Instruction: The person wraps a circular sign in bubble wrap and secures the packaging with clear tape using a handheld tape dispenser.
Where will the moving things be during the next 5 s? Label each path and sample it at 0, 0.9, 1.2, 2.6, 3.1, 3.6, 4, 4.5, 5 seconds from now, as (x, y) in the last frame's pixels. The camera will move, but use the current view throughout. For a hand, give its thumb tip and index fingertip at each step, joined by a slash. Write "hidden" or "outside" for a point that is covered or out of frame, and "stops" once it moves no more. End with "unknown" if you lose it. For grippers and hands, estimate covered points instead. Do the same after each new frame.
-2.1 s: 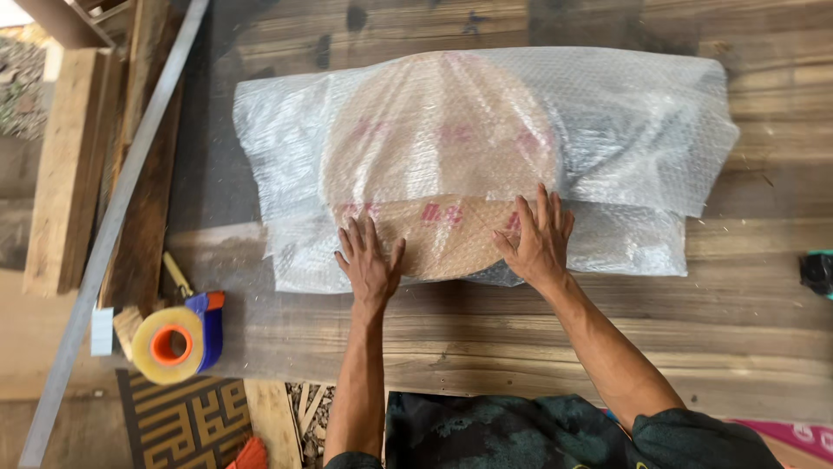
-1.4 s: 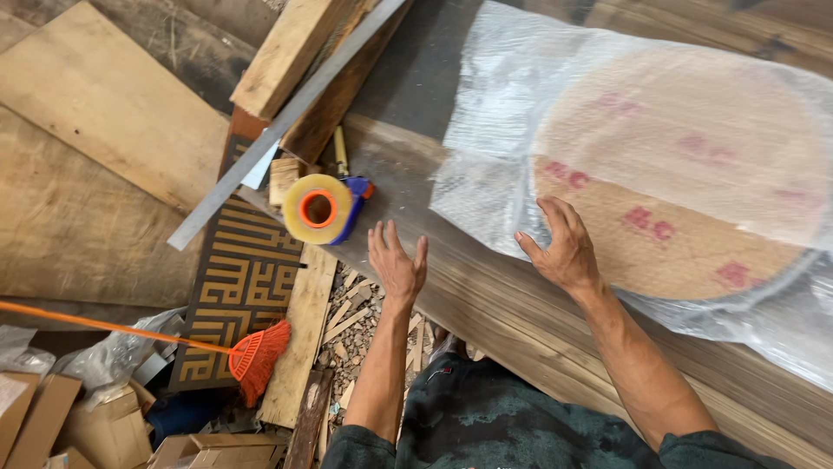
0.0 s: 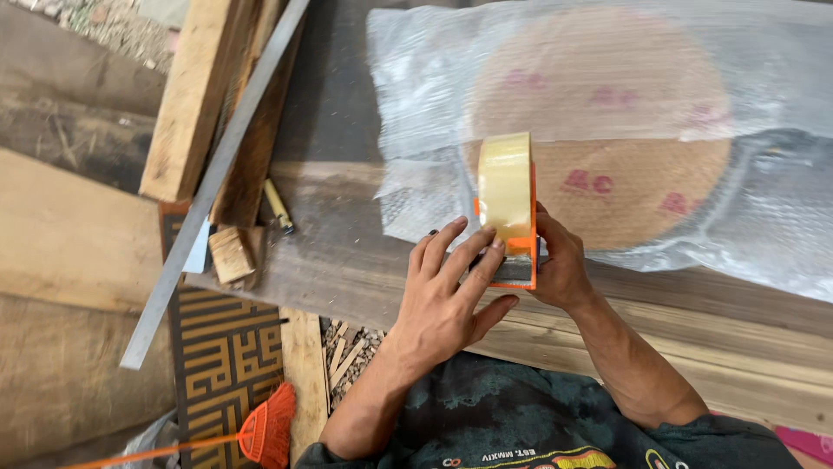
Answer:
orange and blue tape dispenser with clear tape roll: (508, 208) (666, 252) (643, 251) (612, 229) (605, 218) (620, 219) (617, 200) (607, 212) (603, 217)
left hand: (518, 294)/(506, 245) (719, 249)/(714, 255) (676, 225)/(662, 251) (656, 127)/(645, 138) (635, 109)/(620, 114) (622, 38)/(608, 50) (606, 68)/(600, 67) (605, 113)/(606, 95) (606, 141)/(603, 81)
right hand: (496, 257)/(514, 226) (648, 312)/(663, 267) (633, 309)/(643, 264) (600, 262)/(609, 240) (595, 245)/(599, 230) (630, 229)/(618, 212) (635, 200)/(626, 181) (624, 203)/(621, 178) (618, 207)/(626, 176)

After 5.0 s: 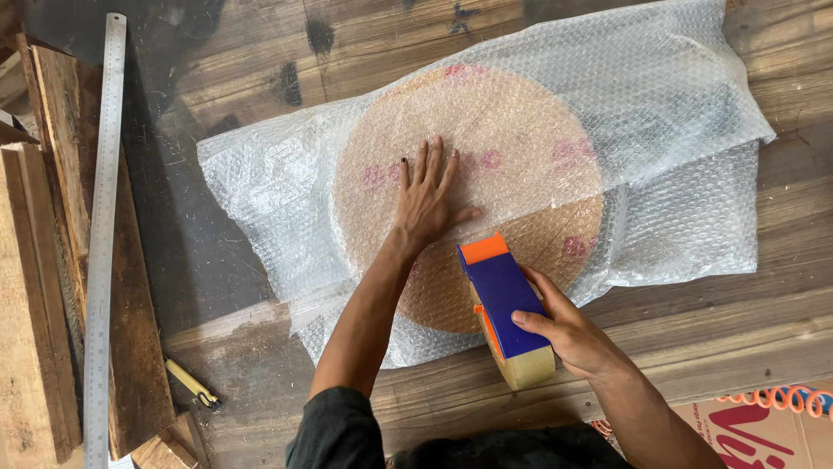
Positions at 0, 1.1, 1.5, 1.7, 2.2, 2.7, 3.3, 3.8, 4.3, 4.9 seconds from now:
orange and blue tape dispenser with clear tape roll: (505, 310) (520, 335) (519, 337) (514, 336) (513, 331) (522, 370) (525, 397) (514, 390) (524, 415) (527, 397)
bubble wrap sheet: (488, 185) (485, 193) (486, 194) (483, 192) (487, 191) (483, 200) stops
left hand: (482, 213)/(455, 153) (472, 259)/(458, 247) (484, 298)/(454, 239) (478, 291)/(450, 237) (481, 225)/(475, 195) (482, 231)/(475, 191) (492, 250)/(477, 191) (512, 316)/(481, 243) (514, 317)/(480, 243) (520, 337)/(493, 271)
right hand: (512, 312)/(511, 259) (525, 345)/(524, 294) (525, 349)/(525, 298) (519, 348)/(519, 295) (514, 337)/(516, 289) (534, 379)/(525, 333) (532, 410)/(530, 364) (517, 408)/(527, 352) (524, 431)/(535, 383) (514, 395)/(525, 363)

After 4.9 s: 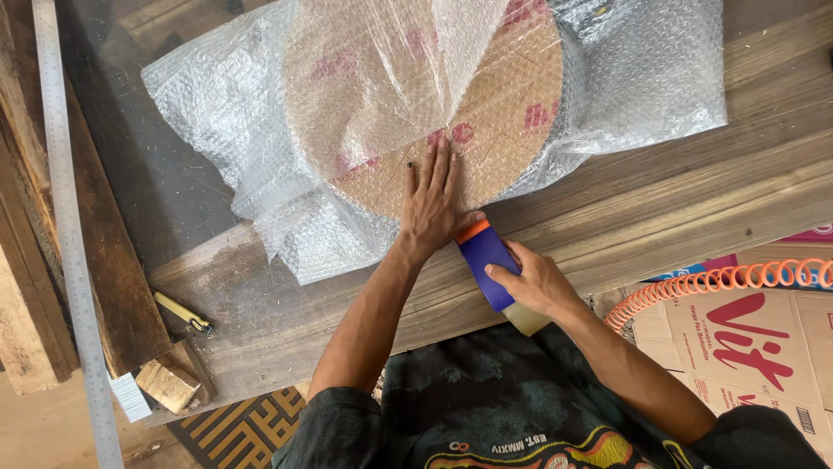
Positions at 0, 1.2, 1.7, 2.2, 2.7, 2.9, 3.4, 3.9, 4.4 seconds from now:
orange and blue tape dispenser with clear tape roll: (497, 270) (633, 220) (722, 195) (736, 193) stops
bubble wrap sheet: (440, 104) (440, 104) (440, 104) (448, 78) (473, 58) (476, 58) (483, 50) (448, 79) (431, 60)
round tan sign with pink logos: (423, 85) (423, 85) (423, 85) (423, 85) (423, 85) (423, 85) (425, 69) (372, 89) (352, 85)
left hand: (489, 217)/(456, 155) (476, 221)/(454, 150) (629, 159)/(611, 100) (473, 51)/(416, 22) (606, 29)/(596, 2) (640, 52)/(628, 35) outside (639, 79)/(604, 21) (602, 103)/(564, 73)
right hand: (483, 268)/(496, 244) (607, 249)/(653, 215) (672, 242)/(705, 196) (720, 11)/outside outside outside outside (607, 67)/(594, 65) (591, 21)/(585, 21)

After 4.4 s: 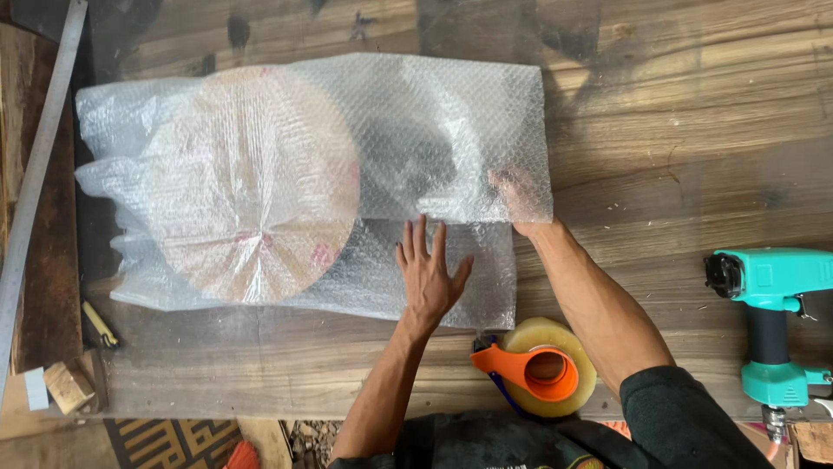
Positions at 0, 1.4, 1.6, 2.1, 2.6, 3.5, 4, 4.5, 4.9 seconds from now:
bubble wrap sheet: (319, 189) (321, 200) (321, 200) (316, 198) (316, 200) (313, 212) (351, 158) (292, 184) (263, 204)
round tan sign with pink logos: (252, 185) (252, 185) (252, 185) (252, 185) (252, 185) (253, 201) (296, 104) (251, 111) (249, 131)
left hand: (470, 258)/(442, 223) (483, 285)/(490, 266) (491, 223)/(483, 198) (492, 191)/(486, 184) (490, 188)/(482, 181) (489, 219)/(486, 209) (481, 250)/(486, 245) (353, 306)/(356, 305) (340, 321)/(337, 291)
right hand: (491, 177)/(491, 174) (558, 356)/(573, 324) (552, 233)/(562, 209) (473, 164)/(477, 162) (453, 167)/(470, 168) (471, 189)/(475, 190) (458, 221)/(466, 223) (368, 297)/(377, 293) (377, 327)/(374, 305)

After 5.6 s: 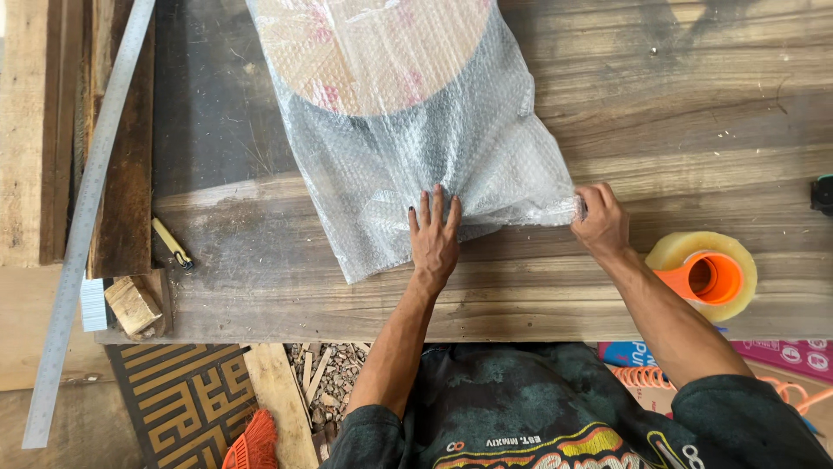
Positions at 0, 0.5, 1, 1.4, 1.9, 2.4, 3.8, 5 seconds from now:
bubble wrap sheet: (397, 94) (398, 99) (411, 92) (415, 92) (406, 93) (400, 95) (397, 101) (397, 102)
left hand: (444, 231)/(456, 198) (452, 221)/(453, 198) (451, 222)/(455, 212) (452, 221)/(456, 208) (442, 234)/(456, 203) (447, 261)/(437, 236) (435, 254)/(427, 240) (429, 241)/(413, 243)
right hand: (576, 200)/(578, 191) (572, 196)/(575, 186) (574, 202)/(577, 191) (576, 203)/(575, 185) (476, 254)/(472, 233) (472, 245)/(470, 238) (470, 232)/(475, 231) (468, 224)/(477, 225)

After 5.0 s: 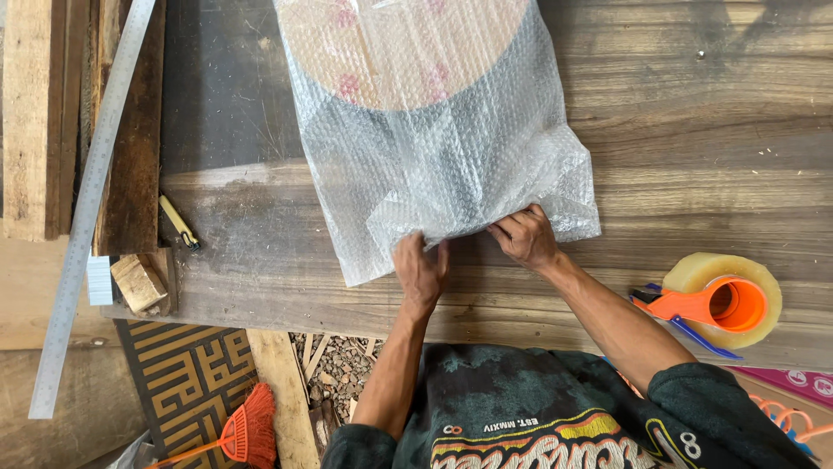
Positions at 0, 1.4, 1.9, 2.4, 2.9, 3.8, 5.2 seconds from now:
orange and blue tape dispenser with clear tape roll: (715, 304) (705, 299) (625, 299) (561, 291) (527, 318) (491, 276) (483, 207)
left hand: (445, 241)/(429, 242) (654, 322)/(667, 298) (656, 321)/(629, 298) (580, 315)/(562, 298) (480, 238)/(467, 202) (463, 234)/(479, 204) (466, 232)/(472, 206)
right hand: (488, 227)/(497, 228) (675, 331)/(709, 300) (627, 337)/(663, 306) (580, 300)/(596, 281) (543, 326)/(549, 292) (507, 280)/(486, 269) (461, 269)/(475, 220)

